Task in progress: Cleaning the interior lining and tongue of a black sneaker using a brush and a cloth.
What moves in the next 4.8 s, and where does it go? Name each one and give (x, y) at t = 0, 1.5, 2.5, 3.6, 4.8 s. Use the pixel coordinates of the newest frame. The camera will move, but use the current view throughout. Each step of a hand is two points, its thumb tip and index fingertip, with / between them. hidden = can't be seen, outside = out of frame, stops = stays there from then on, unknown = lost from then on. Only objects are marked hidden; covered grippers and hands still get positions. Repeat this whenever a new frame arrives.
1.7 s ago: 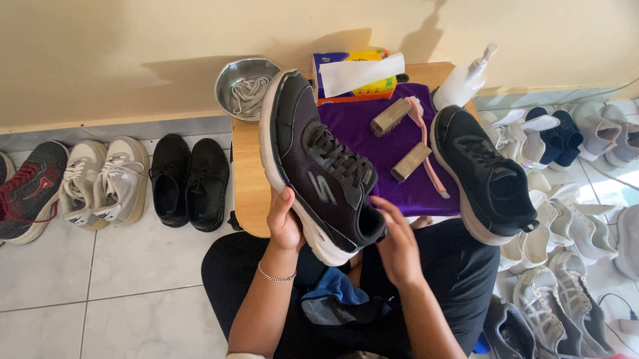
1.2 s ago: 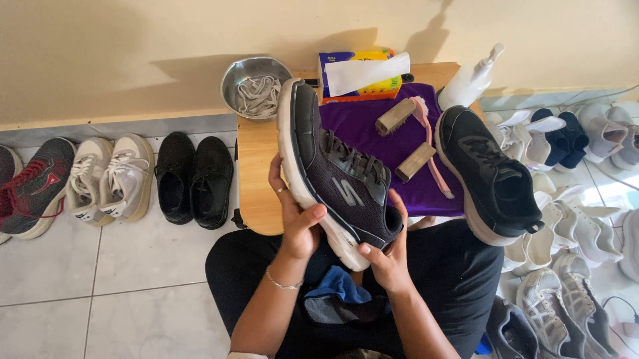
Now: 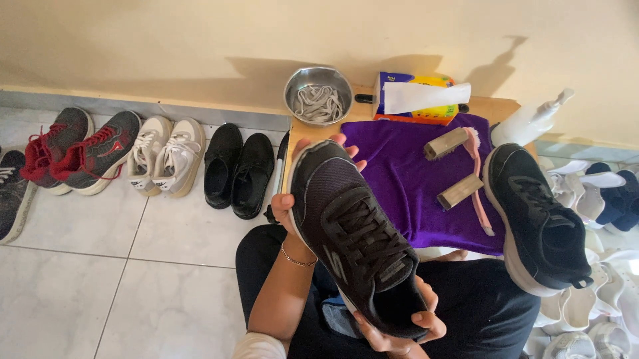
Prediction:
black sneaker with S logo: (354, 237) (267, 167) (277, 160) (325, 167) (349, 159)
wooden brush with tan bristles: (446, 144) (362, 71) (316, 55) (386, 143) (364, 186)
left hand: (292, 197)/(311, 135) (233, 175)/(258, 146) (238, 163)/(262, 137) (299, 186)/(313, 162) (331, 203)/(343, 174)
right hand: (359, 306)/(391, 319) (360, 89)/(370, 55) (305, 71)/(320, 41) (374, 152)/(393, 128) (357, 201)/(405, 178)

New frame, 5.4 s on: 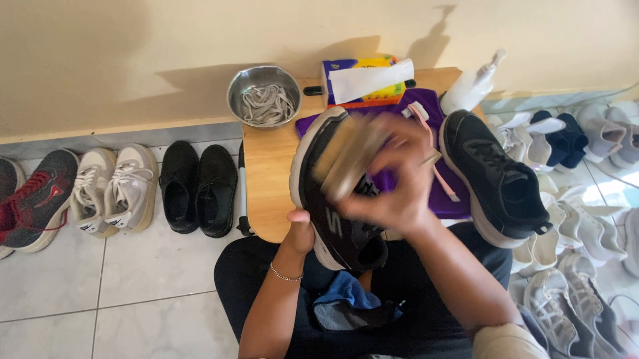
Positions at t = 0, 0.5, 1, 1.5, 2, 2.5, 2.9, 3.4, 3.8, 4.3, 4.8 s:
black sneaker with S logo: (324, 194) (317, 166) (322, 193) (329, 191) (325, 190) (321, 187) (328, 188) (320, 184) (320, 180) (323, 178) (325, 176)
wooden brush with tan bristles: (349, 155) (337, 195) (356, 208) (369, 205) (374, 221) (369, 234) (385, 210) (364, 219) (359, 190) (364, 181) (369, 184)
left hand: (288, 212)/(322, 176) (275, 217)/(320, 181) (279, 218)/(313, 177) (282, 212)/(320, 173) (281, 214)/(322, 179) (278, 214)/(317, 179) (273, 205)/(314, 173) (273, 192)/(313, 166) (282, 170)/(305, 156) (288, 158)/(306, 149) (291, 159)/(309, 149)
right hand: (332, 199)/(373, 179) (333, 223)/(367, 195) (354, 238)/(378, 206) (370, 245)/(392, 212) (381, 253)/(397, 218) (379, 269)/(391, 232) (379, 253)/(400, 213) (358, 253)/(376, 221) (363, 227)/(369, 192) (370, 215)/(373, 183) (375, 216)/(381, 184)

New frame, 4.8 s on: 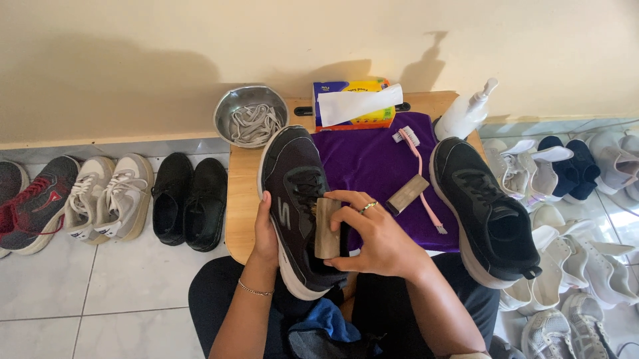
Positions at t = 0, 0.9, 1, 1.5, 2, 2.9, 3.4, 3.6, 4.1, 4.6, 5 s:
black sneaker with S logo: (297, 209) (306, 223) (308, 223) (344, 198) (318, 202) (322, 214) (331, 217) (325, 217) (326, 217) (331, 220) (321, 216)
wooden brush with tan bristles: (327, 227) (345, 221) (344, 223) (389, 196) (368, 230) (366, 230) (375, 198) (366, 234) (367, 244) (369, 204) (367, 255)
left hand: (260, 192)/(284, 180) (299, 252)/(301, 212) (298, 251)/(303, 210) (324, 234)/(332, 187) (317, 238)/(319, 195) (327, 249)/(324, 177) (318, 257)/(323, 211) (319, 257)/(323, 208) (318, 256)/(323, 209) (317, 254)/(326, 210) (304, 252)/(321, 207)
right hand: (333, 261)/(338, 229) (341, 260)/(356, 222) (339, 258)/(355, 221) (372, 236)/(406, 201) (371, 273)/(387, 225) (370, 268)/(386, 226) (366, 253)/(387, 218) (371, 273)/(388, 236) (369, 278)/(387, 238) (359, 249)/(385, 217) (381, 280)/(390, 241)

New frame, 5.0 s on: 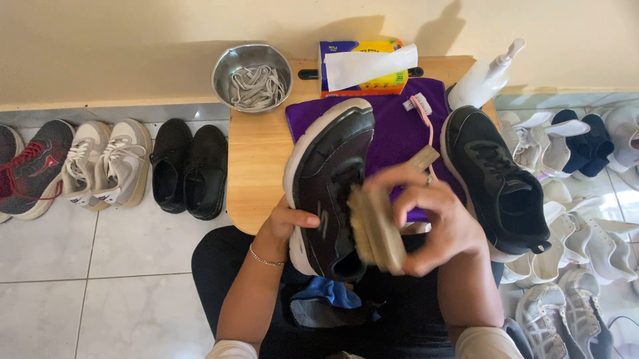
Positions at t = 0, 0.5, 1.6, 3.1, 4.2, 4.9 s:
black sneaker with S logo: (327, 189) (331, 194) (333, 191) (272, 163) (317, 181) (306, 178)
wooden brush with tan bristles: (377, 228) (383, 218) (374, 179) (351, 145) stops
blue and grey cloth: (329, 302) (329, 302) (329, 302) (329, 302) (396, 228) (348, 236)
left hand: (310, 225)/(327, 180) (310, 224)/(327, 180) (326, 221)/(334, 178) (251, 205)/(263, 156) (296, 223)/(304, 180) (282, 214)/(299, 174)
right hand: (391, 254)/(403, 214) (392, 247)/(408, 212) (376, 228)/(404, 194) (350, 170)/(373, 152) (399, 272)/(425, 231) (308, 300)/(318, 292)

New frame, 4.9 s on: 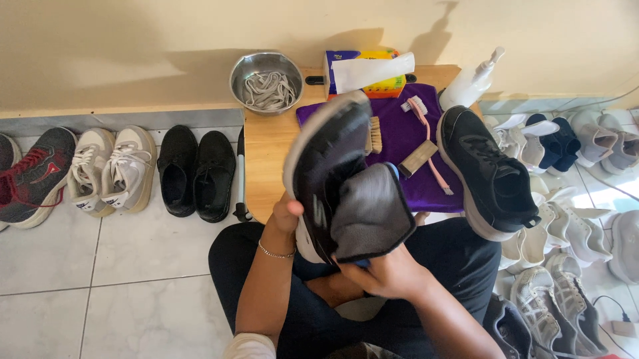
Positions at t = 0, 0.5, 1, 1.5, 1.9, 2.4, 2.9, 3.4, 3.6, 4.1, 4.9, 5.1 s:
black sneaker with S logo: (321, 170) (344, 237) (321, 149) (322, 171) (337, 212) (322, 171) (352, 254) (336, 184) (332, 173) (296, 164) (370, 217) (323, 151)
blue and grey cloth: (371, 214) (383, 178) (342, 190) (414, 229) (395, 153) (373, 223) (377, 165) (376, 184) (385, 202) (393, 211) (403, 120) (352, 166)
left hand: (299, 204)/(313, 167) (328, 215)/(342, 174) (301, 216)/(311, 159) (288, 205)/(300, 175) (309, 211)/(328, 174) (299, 207)/(307, 173) (322, 235)/(335, 165) (310, 216)/(321, 169) (297, 199)/(311, 161) (277, 205)/(282, 172) (343, 245)/(348, 157) (313, 224)/(323, 118)
right hand: (339, 273)/(348, 266) (355, 201)/(364, 149) (317, 208)/(337, 166) (449, 257)/(442, 234) (372, 179)/(369, 167) (365, 253)/(362, 246) (340, 211)/(347, 186) (366, 182)/(355, 180) (378, 207)/(364, 199) (336, 242)/(328, 232) (361, 168)/(370, 143) (343, 186)/(350, 186)

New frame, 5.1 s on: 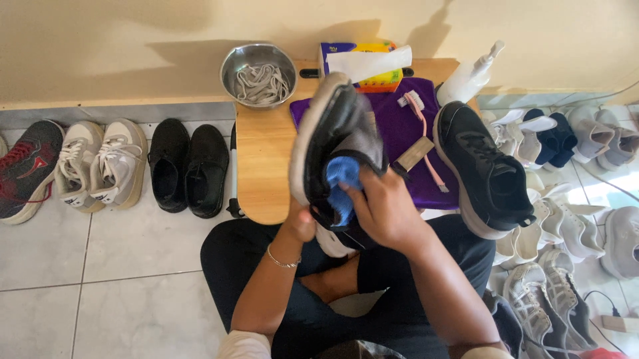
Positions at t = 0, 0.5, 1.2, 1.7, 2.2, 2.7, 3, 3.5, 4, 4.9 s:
black sneaker with S logo: (321, 150) (318, 161) (332, 169) (333, 170) (344, 166) (300, 149) (298, 147) (311, 158) (329, 156) (330, 168)
blue and grey cloth: (351, 165) (471, 201) (379, 194) (413, 267) (382, 249) (411, 222) (371, 264) (364, 271) stops
left hand: (311, 226)/(322, 114) (286, 192)/(299, 155) (273, 220)/(288, 185) (271, 216)/(289, 182) (268, 222)/(289, 187) (261, 225)/(283, 192) (261, 223)/(283, 190) (261, 221)/(287, 189) (277, 190)/(304, 160) (278, 171)/(311, 146)
right hand: (342, 185)/(350, 185) (443, 235)/(453, 216) (377, 238)/(377, 243) (401, 277)/(417, 242) (392, 247)/(418, 188) (419, 233)/(444, 234) (365, 276)/(362, 250) (379, 200)/(359, 186) (384, 199)/(375, 201) (388, 190)/(385, 172)

